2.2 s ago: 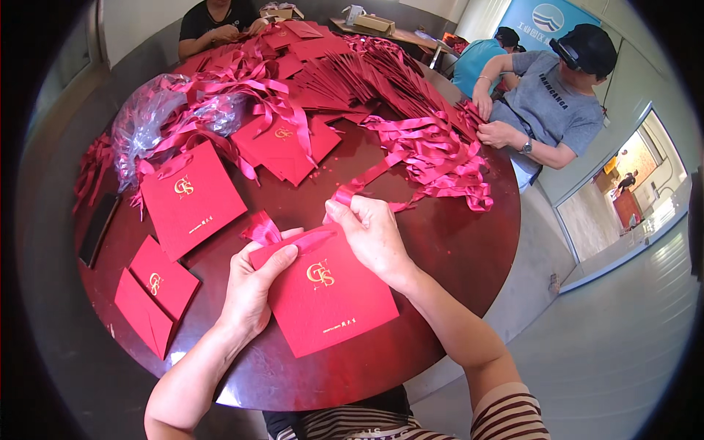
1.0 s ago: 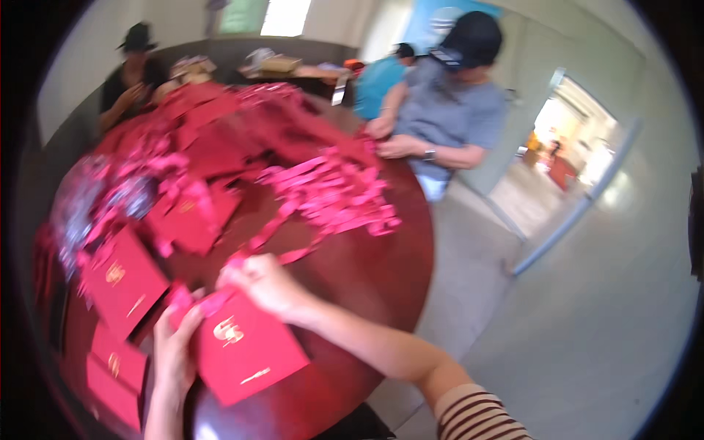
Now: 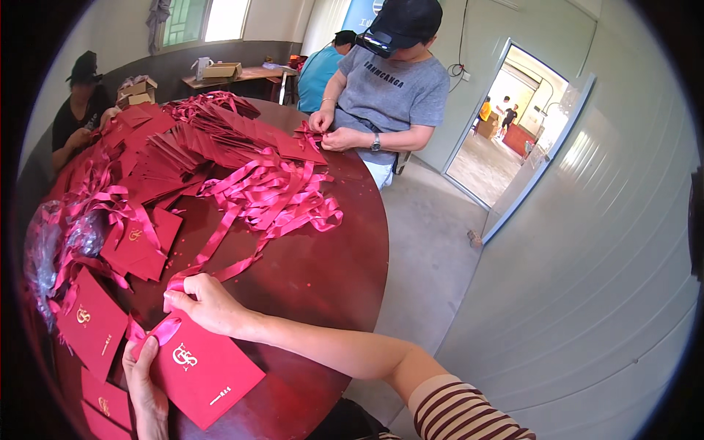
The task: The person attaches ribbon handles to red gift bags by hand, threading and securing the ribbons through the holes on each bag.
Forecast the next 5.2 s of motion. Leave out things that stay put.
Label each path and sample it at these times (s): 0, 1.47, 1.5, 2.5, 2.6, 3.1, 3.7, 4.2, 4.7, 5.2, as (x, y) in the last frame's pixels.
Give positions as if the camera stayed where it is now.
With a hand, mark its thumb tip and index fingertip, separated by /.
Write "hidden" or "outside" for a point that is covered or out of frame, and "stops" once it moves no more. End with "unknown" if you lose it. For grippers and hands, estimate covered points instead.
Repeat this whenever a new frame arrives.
red gift bag with ribbon handles: (200, 371) (226, 380) (225, 380) (220, 376) (218, 376) (212, 383) (227, 378) (218, 377) (174, 351) (74, 302)
left hand: (148, 339)/(145, 332) (111, 329)/(121, 320) (110, 329)/(119, 319) (104, 321)/(117, 330) (103, 321)/(117, 331) (113, 318)/(125, 320) (125, 323)/(139, 314) (115, 323)/(128, 313) (136, 327)/(144, 320) unknown
right hand: (167, 293)/(173, 307) (179, 287)/(181, 300) (179, 288)/(182, 300) (185, 264)/(184, 280) (185, 264)/(184, 279) (191, 253)/(187, 265) (205, 316)/(209, 297) (191, 318)/(192, 306) (182, 282)/(183, 266) (181, 287)/(175, 271)

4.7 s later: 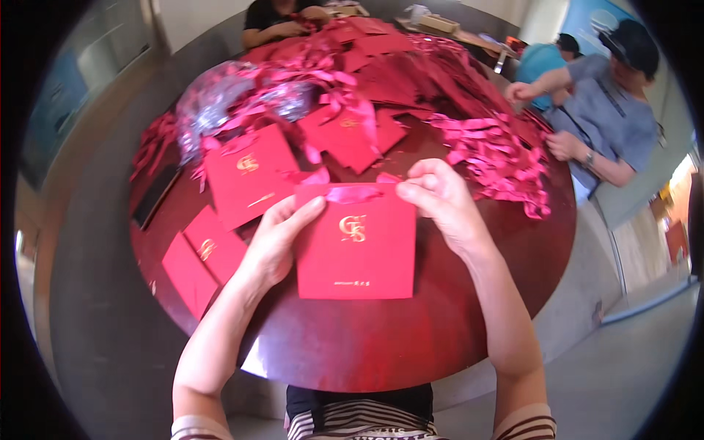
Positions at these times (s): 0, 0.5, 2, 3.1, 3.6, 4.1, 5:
red gift bag with ribbon handles: (355, 242) (251, 146) (261, 138) (271, 159) stops
left hand: (319, 200)/(329, 199) (199, 122)/(199, 112) (281, 174)/(269, 133) (212, 186)/(213, 146) (365, 223)/(378, 194) (511, 283)/(525, 262) (430, 425)/(449, 413)
right hand: (403, 186)/(407, 173) (395, 190)/(389, 174) (388, 201)/(384, 189) (377, 212)/(373, 200) (375, 210)/(373, 196) (366, 208)/(367, 191) (370, 185)/(361, 183)

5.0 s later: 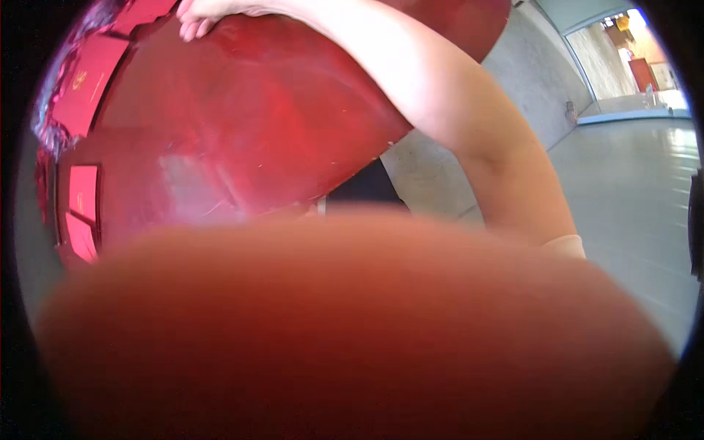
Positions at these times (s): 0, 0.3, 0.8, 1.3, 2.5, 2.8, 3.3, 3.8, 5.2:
red gift bag without handles: (143, 11) (143, 11) (143, 11) (143, 11) (143, 11) (143, 11) (164, 10) (178, 35) (124, 5)
left hand: (234, 318)/(264, 272) (389, 360)/(443, 322) (531, 361)/(553, 342) (530, 396)/(544, 372) unknown
right hand: (180, 19)/(175, 25) (162, 29)/(160, 43) (164, 25)/(162, 42) (169, 35)/(170, 39) (203, 33)/(194, 27) outside outside outside outside

